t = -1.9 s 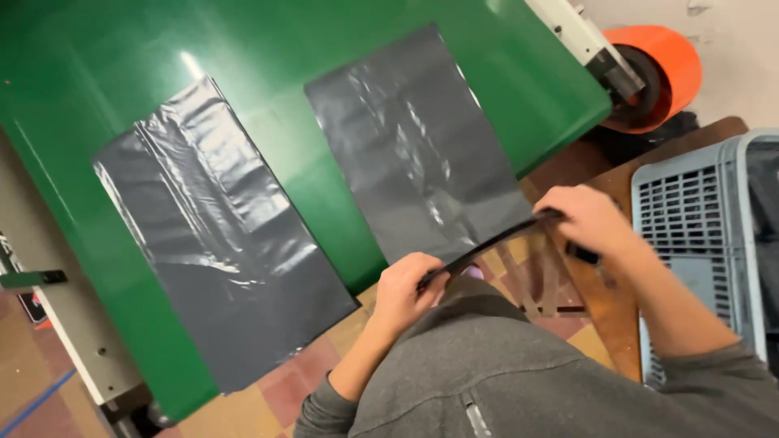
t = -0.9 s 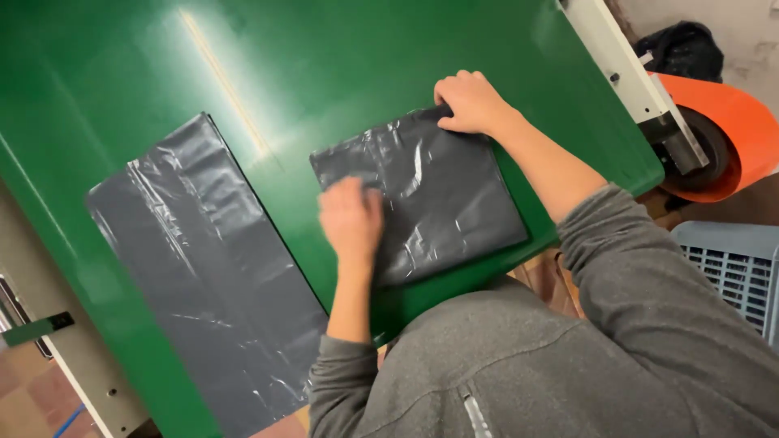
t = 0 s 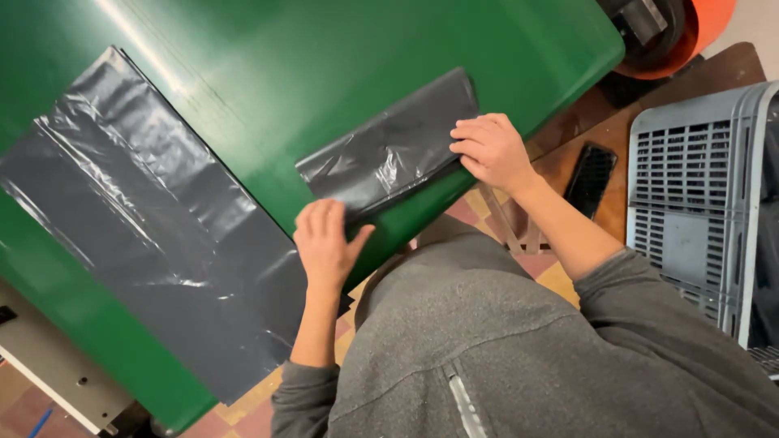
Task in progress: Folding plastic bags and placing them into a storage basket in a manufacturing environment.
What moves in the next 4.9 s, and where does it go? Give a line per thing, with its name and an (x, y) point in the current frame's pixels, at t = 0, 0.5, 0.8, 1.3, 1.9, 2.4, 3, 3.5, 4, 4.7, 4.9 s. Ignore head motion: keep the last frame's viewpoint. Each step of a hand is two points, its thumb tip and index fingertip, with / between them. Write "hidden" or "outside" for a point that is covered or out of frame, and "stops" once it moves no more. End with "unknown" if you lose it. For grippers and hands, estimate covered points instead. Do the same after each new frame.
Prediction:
dark gray plastic bag: (389, 148) (409, 140) (418, 124) (407, 131) (387, 142) (368, 136) stops
dark gray plastic bag: (146, 225) (146, 225) (146, 225) (146, 225) (146, 225) (136, 244) (132, 233) (162, 213) (144, 237) (135, 261) (171, 238)
left hand: (363, 217)/(328, 196) (397, 212)/(389, 203) (373, 101)/(372, 136) (374, 126)/(356, 134) (296, 291)/(253, 266) (164, 358)/(138, 342) (40, 277)/(29, 272) (42, 203)/(33, 200) (9, 255)/(82, 223) (140, 318)/(135, 317) (198, 303)/(194, 298)
right hand: (461, 155)/(457, 148) (408, 209)/(393, 197) (437, 172)/(432, 159) (402, 163)/(411, 155) (340, 192)/(335, 139) (263, 301)/(222, 299) (203, 187)/(196, 174) (148, 147)/(133, 121) (141, 189)/(124, 186) (200, 276)/(177, 270) (205, 291)/(183, 288)

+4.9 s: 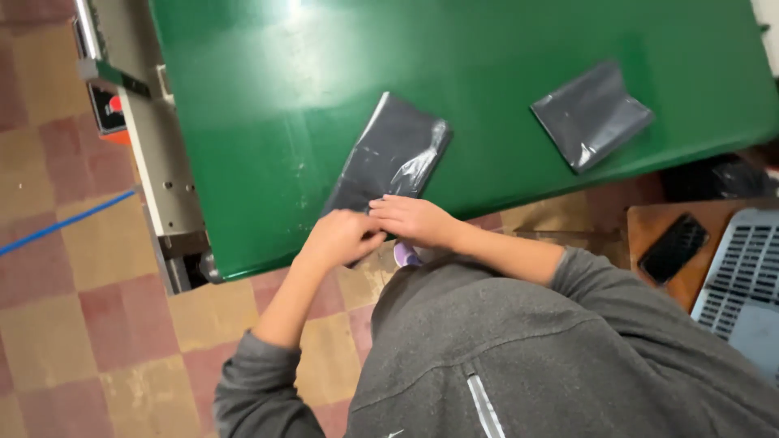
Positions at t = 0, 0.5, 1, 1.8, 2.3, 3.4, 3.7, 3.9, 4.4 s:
dark gray plastic bag: (389, 161) (419, 119) (528, 96) (679, 93) outside (746, 168) outside stops
dark gray plastic bag: hidden hidden hidden hidden hidden hidden (405, 128) (405, 128) (628, 42)
left hand: (375, 234)/(369, 228) (386, 121)/(372, 136) (490, 107)/(483, 96) (624, 86)/(609, 67) (676, 152)/(684, 135) (719, 185)/(750, 159) (708, 203)/(730, 169) (589, 228)/(588, 190) (578, 191)/(587, 181)
right hand: (391, 225)/(374, 214) (439, 140)/(443, 145) (507, 140)/(520, 119) (655, 125)/(706, 91) (695, 164)/outside outside (757, 205)/(769, 192) (636, 210)/(630, 193) (640, 186)/(645, 168)

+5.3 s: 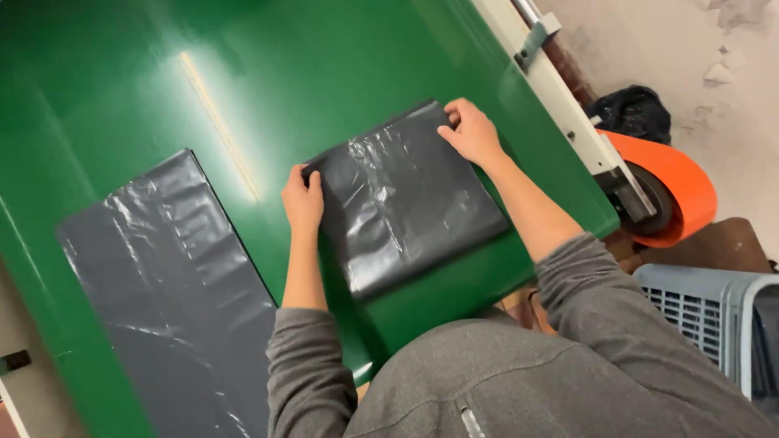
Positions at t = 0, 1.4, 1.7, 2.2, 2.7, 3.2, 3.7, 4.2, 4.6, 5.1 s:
dark gray plastic bag: (405, 197) (462, 221) (479, 227) (467, 227) (476, 218) (465, 207) stops
dark gray plastic bag: (170, 304) (170, 304) (170, 304) (170, 304) (170, 304) (170, 304) (209, 294) (219, 251) (233, 252) (233, 241)
left hand: (315, 169)/(307, 165) (425, 284)/(426, 275) (469, 293)/(460, 287) (449, 229)/(427, 234) (422, 243)/(412, 241) (300, 437)/(249, 406) outside/(188, 428) (109, 258)/(99, 252) (110, 228)/(100, 224) (180, 232)/(169, 224)
right hand: (439, 130)/(447, 111) (526, 241)/(519, 233) (477, 300)/(465, 289) (502, 250)/(496, 246) (430, 264)/(423, 234) (370, 340)/(360, 299) (319, 378)/(302, 374) (254, 205)/(255, 194) (228, 189)/(221, 166) (231, 181)/(222, 167)

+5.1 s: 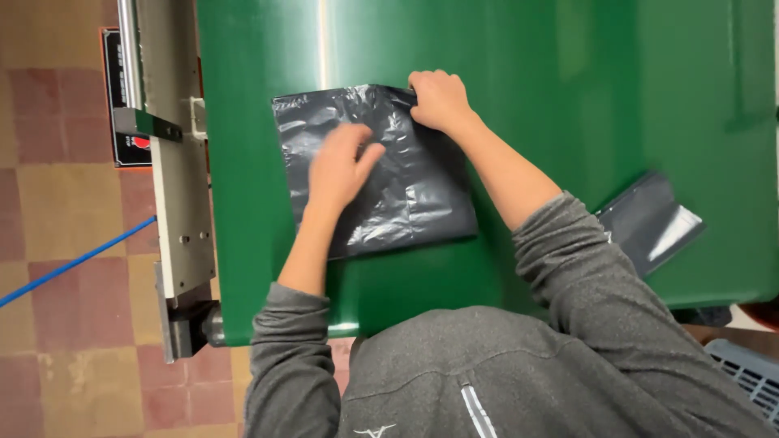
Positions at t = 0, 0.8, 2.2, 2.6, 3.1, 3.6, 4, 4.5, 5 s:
dark gray plastic bag: (377, 170) (385, 226) (487, 231) (474, 216) (582, 216) (640, 204) (630, 273) outside outside
left hand: (368, 142)/(357, 130) (338, 277)/(322, 257) (475, 226)/(462, 220) (464, 205)/(449, 200) (568, 226)/(565, 215) (632, 179)/(620, 156) (618, 248)/(624, 233) outside outside
right hand: (419, 107)/(417, 88) (450, 258)/(443, 252) (494, 241)/(495, 238) (495, 247)/(500, 237) (593, 227)/(624, 206) (673, 216)/(724, 207) (650, 272)/(730, 238) outside outside

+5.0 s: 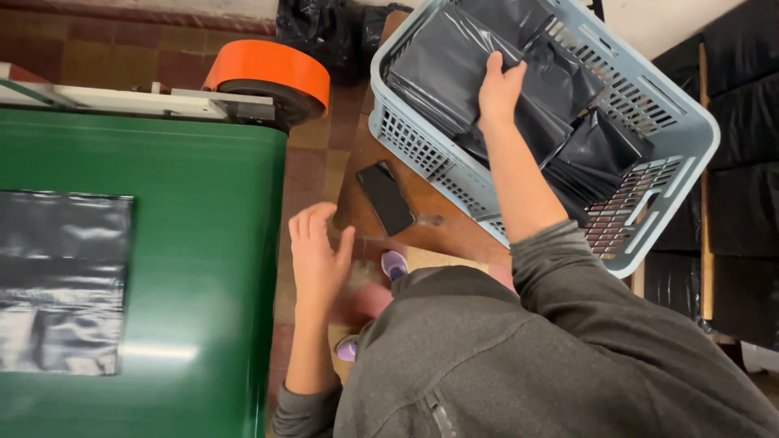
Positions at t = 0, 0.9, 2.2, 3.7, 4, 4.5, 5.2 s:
dark gray plastic bag: (63, 282) (63, 282) (90, 198) (158, 204) (179, 188) (180, 180) (206, 164)
left hand: (351, 231)/(333, 208) (245, 340)/(231, 327) outside (157, 267)/(160, 263) (93, 213)/(130, 218) (126, 209)/(115, 226) outside
right hand: (495, 55)/(511, 49) (388, 80)/(404, 28) (48, 125)/(7, 103) (186, 266)/(173, 269) (195, 204)/(181, 200) (133, 230)/(112, 224) (105, 363)/(50, 368)

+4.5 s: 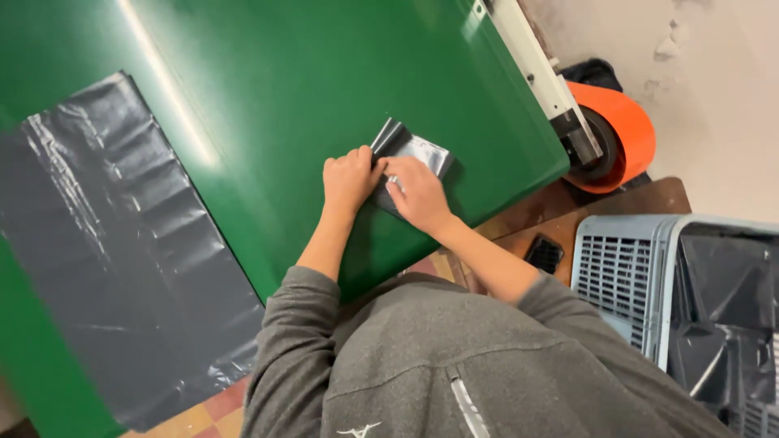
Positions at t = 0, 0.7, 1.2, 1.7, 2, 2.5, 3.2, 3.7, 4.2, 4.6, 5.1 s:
dark gray plastic bag: (411, 164) (430, 167) (430, 167) (430, 167) (430, 167) (430, 167) (430, 167) (430, 167) (430, 167) (430, 167) hidden
dark gray plastic bag: (128, 249) (128, 249) (105, 229) (175, 167) (192, 170) (178, 183) (169, 210) (244, 197) (260, 197) (435, 174) (464, 153)
left hand: (382, 158)/(364, 162) (187, 349)/(117, 328) (57, 399)/(50, 372) (5, 125)/outside (35, 107)/(23, 101) (0, 161)/(84, 151) (116, 296)/(108, 299) (174, 191)/(186, 211) (221, 191)/(204, 190) (413, 166)/(406, 159) (465, 139)/(455, 129)
right hand: (394, 185)/(394, 172) (273, 257)/(248, 228) (201, 338)/(174, 331) (205, 103)/(207, 95) (180, 82)/(172, 48) (180, 119)/(164, 101) (182, 277)/(153, 258) (258, 236)/(250, 233) (286, 221)/(280, 217) (460, 192)/(489, 172) (504, 164)/(534, 148)

